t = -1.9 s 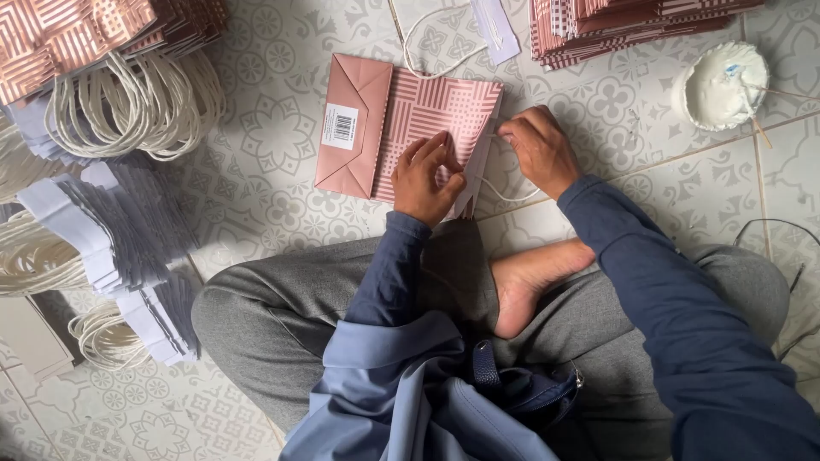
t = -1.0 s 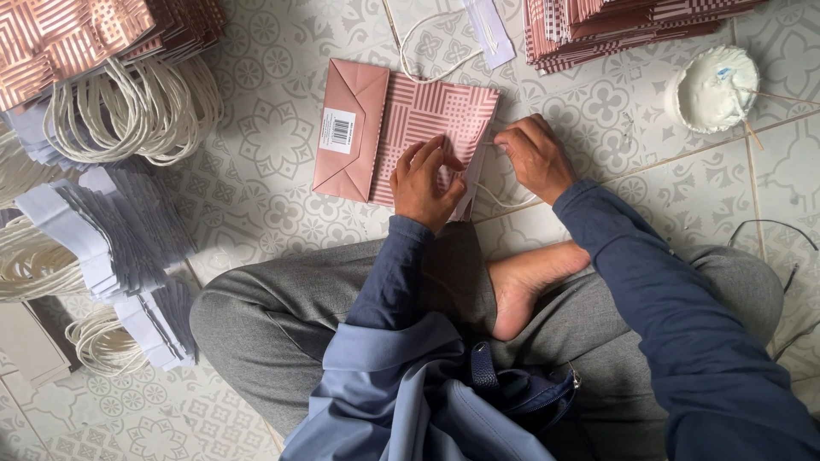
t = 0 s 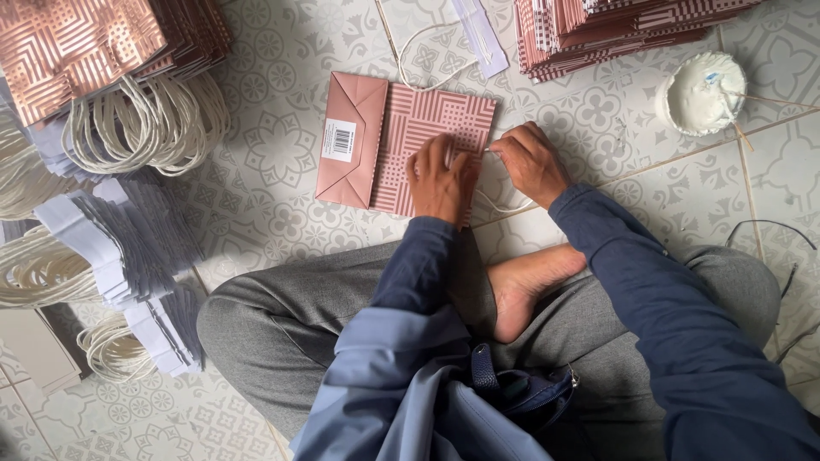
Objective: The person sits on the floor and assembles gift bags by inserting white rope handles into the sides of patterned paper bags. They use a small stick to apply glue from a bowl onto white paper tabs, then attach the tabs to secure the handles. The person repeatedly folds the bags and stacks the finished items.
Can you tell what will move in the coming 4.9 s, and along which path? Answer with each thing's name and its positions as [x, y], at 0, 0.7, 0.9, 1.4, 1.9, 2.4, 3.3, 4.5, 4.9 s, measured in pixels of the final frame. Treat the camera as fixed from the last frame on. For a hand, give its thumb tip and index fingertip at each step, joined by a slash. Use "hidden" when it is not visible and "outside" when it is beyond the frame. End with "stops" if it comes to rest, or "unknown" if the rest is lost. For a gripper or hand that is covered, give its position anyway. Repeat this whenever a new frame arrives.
rose-gold patterned paper bag: [405, 149] [405, 150] [401, 149] [397, 155] [327, 198] [363, 176] [369, 172] [353, 162] [352, 158]
white rope handle with paper tab: [497, 183] [505, 180] [505, 180] [505, 180] [471, 218] [474, 197] [474, 197] [422, 137] [430, 137]
white rope handle with paper tab: [452, 50] [452, 50] [452, 50] [452, 50] [452, 50] [446, 56] [627, 141] [465, 150] [460, 160]
left hand: [473, 169]/[465, 161] [496, 162]/[488, 120] [498, 162]/[488, 120] [430, 162]/[434, 138] [284, 232]/[304, 200] [438, 228]/[430, 194] [439, 217]/[428, 166] [401, 181]/[399, 174] [408, 180]/[409, 175]
right hand: [497, 147]/[493, 149] [506, 135]/[494, 121] [495, 104]/[480, 84] [476, 119]/[470, 103] [400, 278]/[390, 273] [400, 47]/[412, 28] [653, 180]/[661, 163] [485, 132]/[476, 125] [469, 131]/[460, 130]

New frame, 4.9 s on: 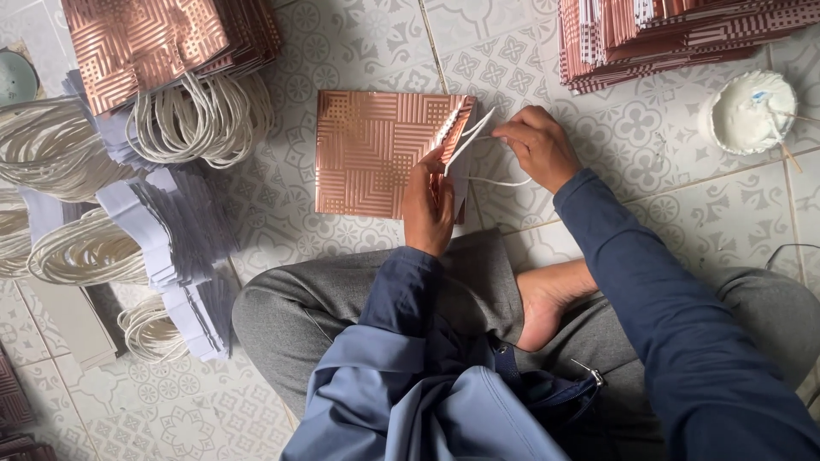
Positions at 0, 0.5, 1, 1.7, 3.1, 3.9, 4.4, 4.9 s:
white rope handle with paper tab: [469, 138] [477, 142] [494, 154] [502, 160] stops
white rope handle with paper tab: [491, 164] [491, 169] [495, 170] [501, 169] [504, 169] [505, 168] stops
left hand: [444, 179]/[446, 175] [447, 183]/[451, 177] [459, 187]/[445, 152] [468, 190]/[447, 153] [471, 152]/[483, 142] [466, 143]/[471, 116] [465, 150]/[466, 111] [453, 147]/[464, 105]
right hand: [503, 135]/[495, 134] [506, 138]/[495, 145] [506, 141]/[494, 144] [507, 140]/[494, 145] [507, 137]/[496, 144] [502, 139]/[498, 141] [514, 144]/[506, 122] [511, 213]/[493, 199]

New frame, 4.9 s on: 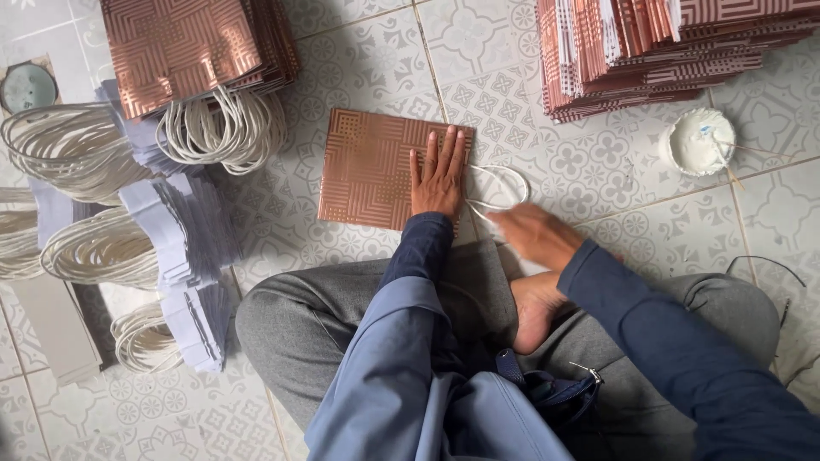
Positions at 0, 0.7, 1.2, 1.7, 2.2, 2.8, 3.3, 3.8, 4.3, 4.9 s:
rose-gold patterned paper bag: [396, 173] [391, 172] [393, 175] [397, 175] [401, 105] [185, 38] [190, 45] stops
white rope handle with paper tab: [495, 186] [495, 186] [495, 186] [492, 201] [498, 213] [246, 134] [208, 147] hidden hidden hidden
white rope handle with paper tab: [498, 190] [498, 190] [498, 190] [496, 204] [508, 213] [252, 137] [213, 150] hidden hidden hidden
left hand: [450, 170]/[461, 134] [465, 154]/[450, 119] [452, 168]/[437, 135] [408, 237]/[394, 234] [378, 201]/[347, 172] [186, 90]/[147, 67] [126, 85]/[84, 67] [505, 49]/outside [678, 7]/outside [682, 1]/outside
right hand: [503, 229]/[487, 216] [424, 162]/[418, 127] [421, 158]/[416, 121] [454, 137]/[449, 131] [506, 109]/[504, 63] [250, 66]/[251, 48] [231, 90]/[231, 32] [699, 44]/outside outside outside

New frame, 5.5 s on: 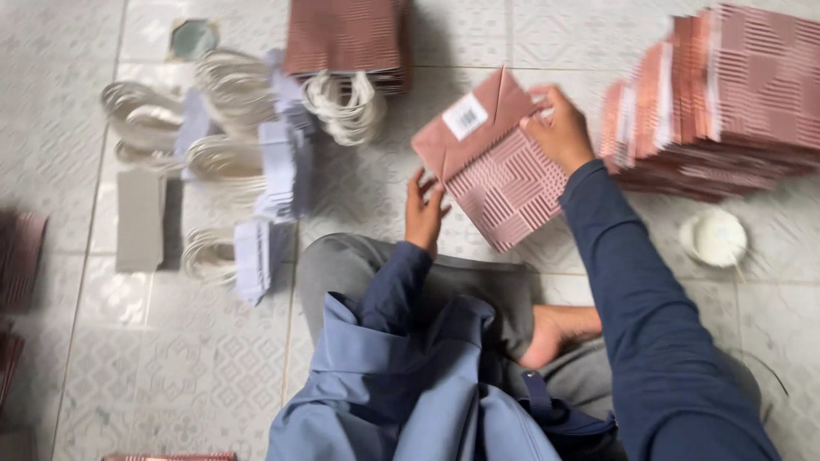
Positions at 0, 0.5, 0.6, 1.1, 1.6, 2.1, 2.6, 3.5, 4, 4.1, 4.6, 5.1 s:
rose-gold patterned paper bag: [493, 159] [464, 186] [458, 187] [469, 180] stops
white rope handle with paper tab: hidden hidden hidden [233, 252] [240, 239] [424, 192] [588, 235] [599, 234] [588, 232] stops
white rope handle with paper tab: hidden hidden hidden hidden [242, 242] [425, 197] [594, 238] stops
small glue stick: hidden hidden hidden hidden hidden hidden hidden [734, 245] [753, 244] [768, 239] [636, 216] [627, 221]
left hand: [440, 185]/[423, 169] [436, 213]/[409, 209] [408, 205]/[388, 185] [205, 265]/[185, 261] [202, 258]/[194, 248] [382, 226]/[376, 217] [547, 257]/[540, 228] [587, 260]/[584, 215] [580, 254]/[584, 213] [584, 250]/[587, 212] [579, 258]/[575, 217] [581, 258]/[578, 218]
right hand: [524, 120]/[529, 96] [456, 146]/[453, 124] [429, 147]/[427, 129] [268, 256]/[265, 224] [269, 246]/[273, 204] [466, 201]/[471, 159] [722, 256]/[734, 233] [739, 253]/[742, 245] [772, 256]/[775, 248] [796, 254]/[795, 249] [650, 214]/[649, 210] [641, 215]/[637, 210]

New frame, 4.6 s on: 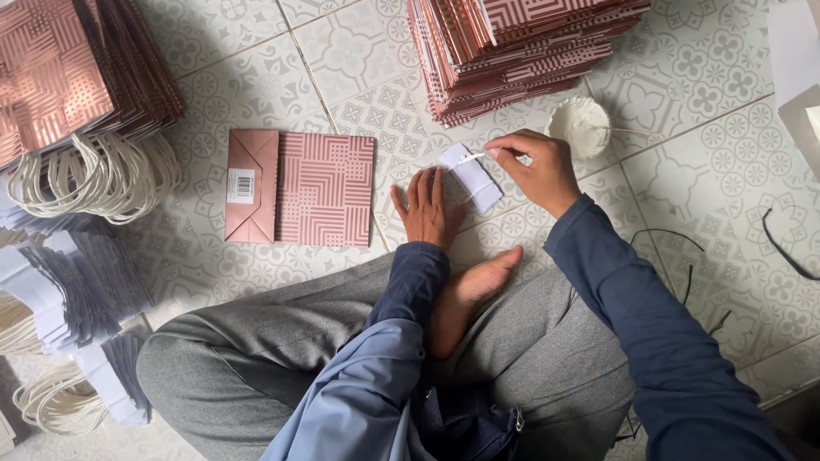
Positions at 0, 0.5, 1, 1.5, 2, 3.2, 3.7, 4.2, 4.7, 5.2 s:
white rope handle with paper tab: [455, 188] [455, 188] [454, 187] [456, 189] [455, 190] [371, 128] stops
small glue stick: [480, 155] [478, 162] [493, 182] [480, 163] [506, 188] [595, 134] [588, 136] [483, 165] [499, 197] [504, 202]
left hand: [463, 209]/[438, 169] [465, 209]/[441, 170] [464, 209]/[440, 170] [463, 208]/[439, 171] [464, 209]/[444, 169] [451, 196]/[433, 157] [462, 220]/[446, 180] stops
right hand: [490, 150]/[485, 145] [484, 151]/[477, 148] [504, 171]/[495, 171] [486, 164]/[479, 163] [516, 181]/[510, 178] [608, 135]/[607, 125] [609, 136]/[604, 126] [492, 156]/[487, 150] [503, 189]/[495, 187] [509, 193]/[500, 192]

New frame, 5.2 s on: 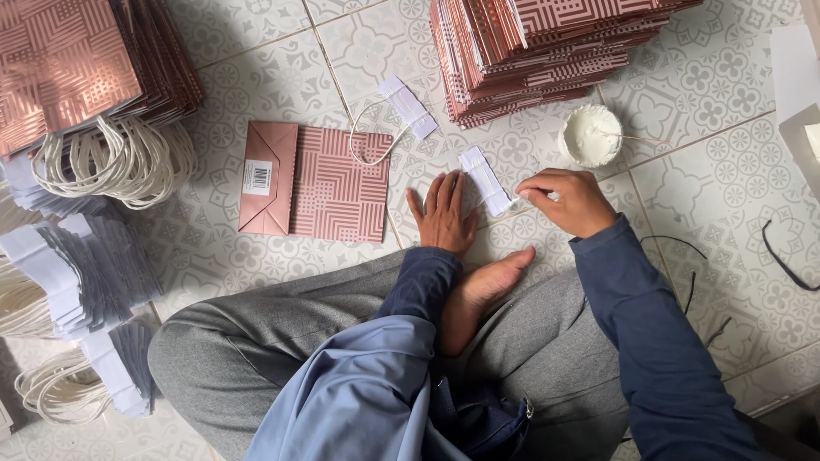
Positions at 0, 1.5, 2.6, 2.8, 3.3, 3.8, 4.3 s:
white rope handle with paper tab: [469, 191] [471, 190] [470, 192] [471, 193] [489, 198] [519, 204] [526, 208]
small glue stick: [519, 199] [614, 138] [627, 138] stops
left hand: [475, 213]/[461, 174] [478, 210]/[461, 177] [479, 211]/[462, 179] [476, 213]/[461, 180] [495, 208]/[477, 179] [489, 230]/[473, 202] [405, 207]/[368, 177]
right hand: [525, 190]/[516, 188] [639, 149]/[633, 134] [614, 180]/[630, 154] [617, 178]/[621, 166] [528, 202]/[524, 181] [514, 198]/[513, 193] [519, 192]/[516, 185]

